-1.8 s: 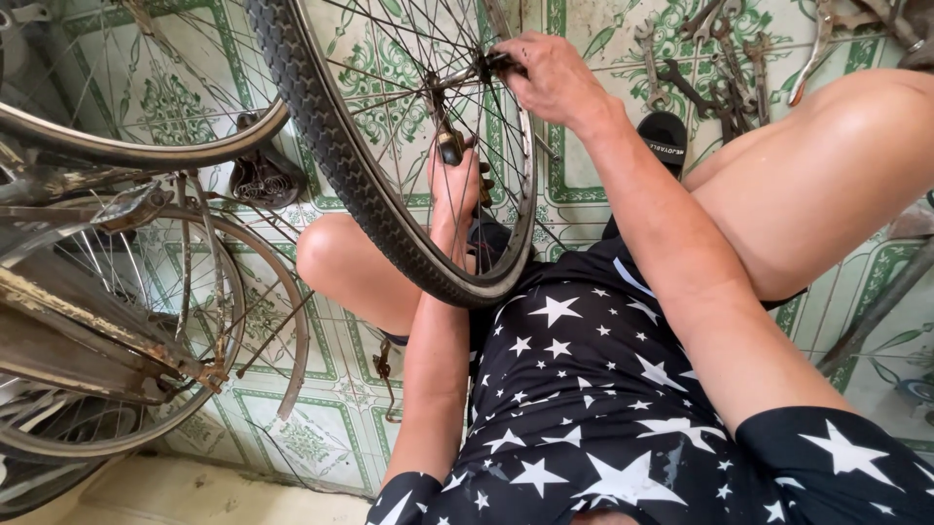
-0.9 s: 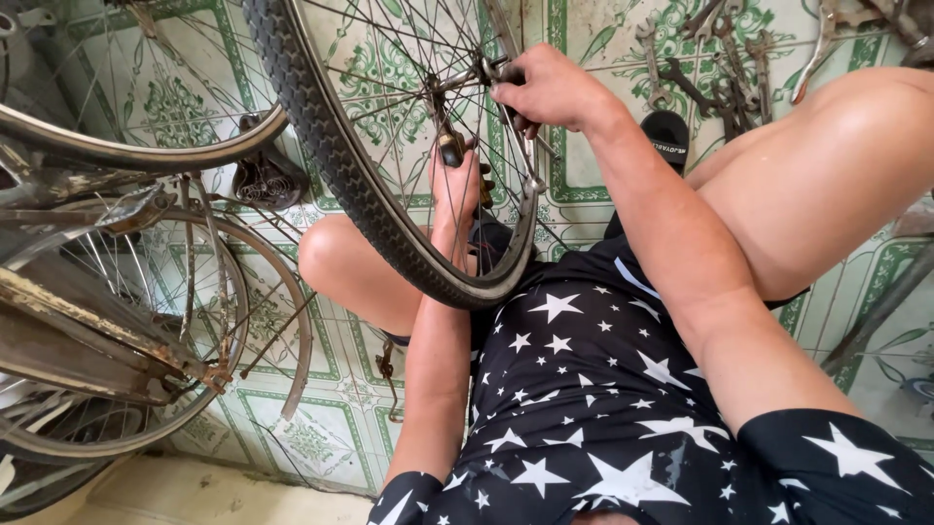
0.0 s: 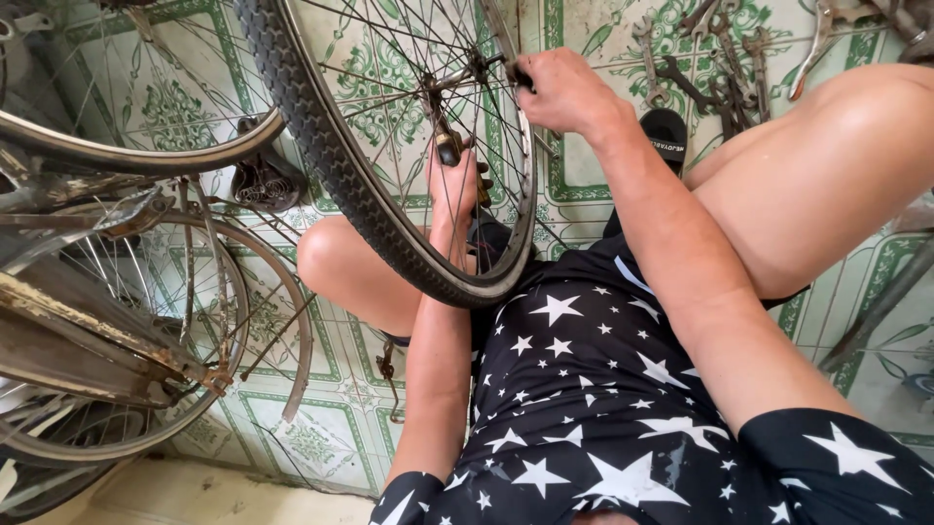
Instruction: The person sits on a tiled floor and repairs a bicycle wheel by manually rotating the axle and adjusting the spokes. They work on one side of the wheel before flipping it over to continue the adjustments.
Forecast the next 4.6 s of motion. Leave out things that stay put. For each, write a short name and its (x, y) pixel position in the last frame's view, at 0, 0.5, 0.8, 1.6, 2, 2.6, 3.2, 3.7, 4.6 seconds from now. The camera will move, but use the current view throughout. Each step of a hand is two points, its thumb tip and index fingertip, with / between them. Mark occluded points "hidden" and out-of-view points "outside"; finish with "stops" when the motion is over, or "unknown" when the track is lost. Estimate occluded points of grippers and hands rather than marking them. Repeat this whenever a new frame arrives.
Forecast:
metal wrench: (533, 124) (528, 119) (529, 121) (518, 137) (532, 122) (530, 117) (531, 128) (521, 138) (531, 121)
right hand: (520, 90)/(517, 80) (507, 84)/(504, 70) (508, 83)/(502, 72) (497, 97)/(505, 97) (502, 93)/(504, 83) (507, 92)/(507, 69) (503, 97)/(500, 79) (498, 96)/(501, 90) (503, 91)/(500, 68)

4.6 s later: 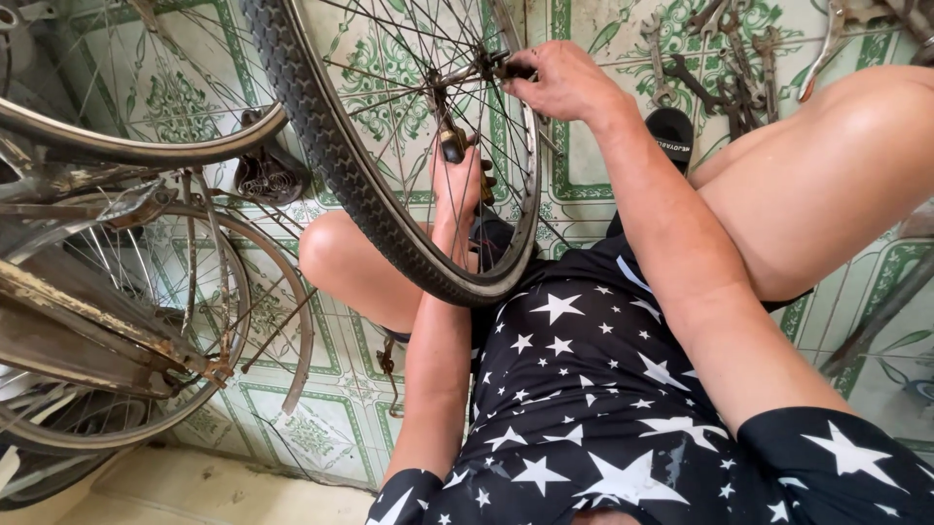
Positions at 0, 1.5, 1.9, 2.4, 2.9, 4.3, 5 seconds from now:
metal wrench: (536, 120) (509, 127) (541, 130) (537, 116) (537, 109) (541, 117) (521, 135)
right hand: (507, 89)/(505, 66) (493, 88)/(499, 98) (516, 102)/(517, 95) (511, 71)/(508, 53) (520, 62)/(497, 41) (512, 79)/(511, 68) (500, 97)/(509, 102)

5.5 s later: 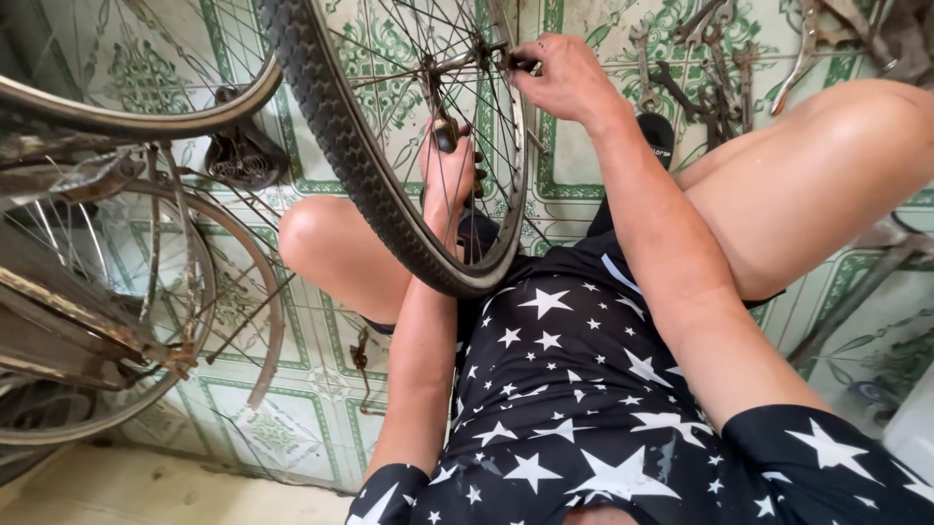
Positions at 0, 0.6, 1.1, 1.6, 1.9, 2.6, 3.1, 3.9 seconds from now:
bicycle wheel with black knobby tire: (412, 106) (439, 105) (439, 103) (457, 86) (448, 55) (420, 85) (405, 88) (400, 89)
metal wrench: (527, 117) (529, 99) (527, 94) (521, 111) (537, 103) (530, 91) (544, 99) (518, 125)
pliers with black and yellow handles: (442, 128) (452, 122) (452, 119) (473, 109) (466, 111) (447, 116) (447, 123) (442, 128)
left hand: (465, 139)/(458, 123) (470, 131)/(447, 105) (471, 128)/(444, 101) (484, 110)/(472, 109) (472, 122)/(471, 124) (470, 128)/(455, 110) (472, 130)/(461, 120) (466, 137)/(455, 124)
right hand: (512, 76)/(515, 54) (509, 68)/(511, 51) (506, 69)/(505, 59) (502, 60)/(504, 65) (520, 78)/(523, 79) (508, 70)/(510, 49) (514, 65)/(507, 47) (503, 88)/(506, 93)

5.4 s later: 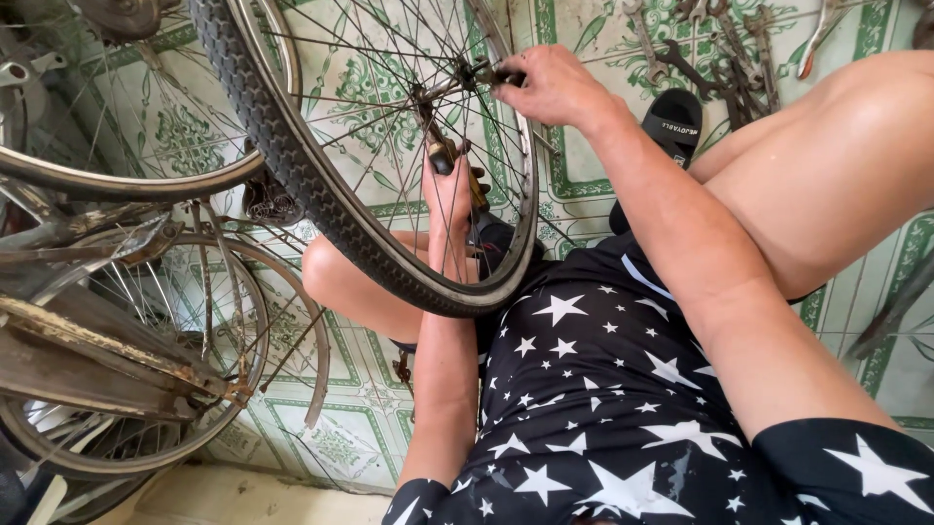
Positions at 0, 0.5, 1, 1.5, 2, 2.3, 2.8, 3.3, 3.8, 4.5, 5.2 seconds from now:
metal wrench: (528, 121) (530, 121) (512, 123) (505, 137) (516, 138) (529, 124) (518, 105) (524, 119) (527, 121) (520, 136) (525, 120)
right hand: (499, 96)/(500, 79) (496, 93)/(488, 73) (489, 100)/(495, 86) (480, 102)/(491, 100) (495, 110)/(504, 110) (499, 94)/(496, 79) (503, 70)/(484, 56) (498, 76)/(482, 59) (494, 92)/(500, 80) (491, 108)/(498, 104) (502, 84)/(498, 60)

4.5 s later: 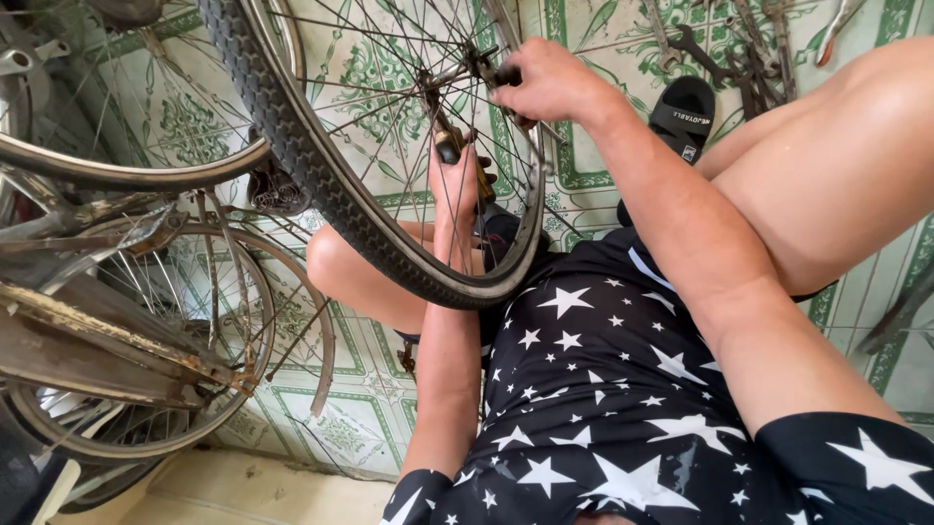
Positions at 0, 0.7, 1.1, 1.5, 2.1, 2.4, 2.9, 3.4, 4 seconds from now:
right hand: (496, 96)/(503, 92) (507, 72)/(504, 46) (502, 71)/(496, 55) (501, 85)/(501, 71) (504, 103)/(511, 100) (513, 75)/(505, 56) (498, 81)/(496, 65) (502, 82)/(503, 74) (486, 86)/(498, 94)

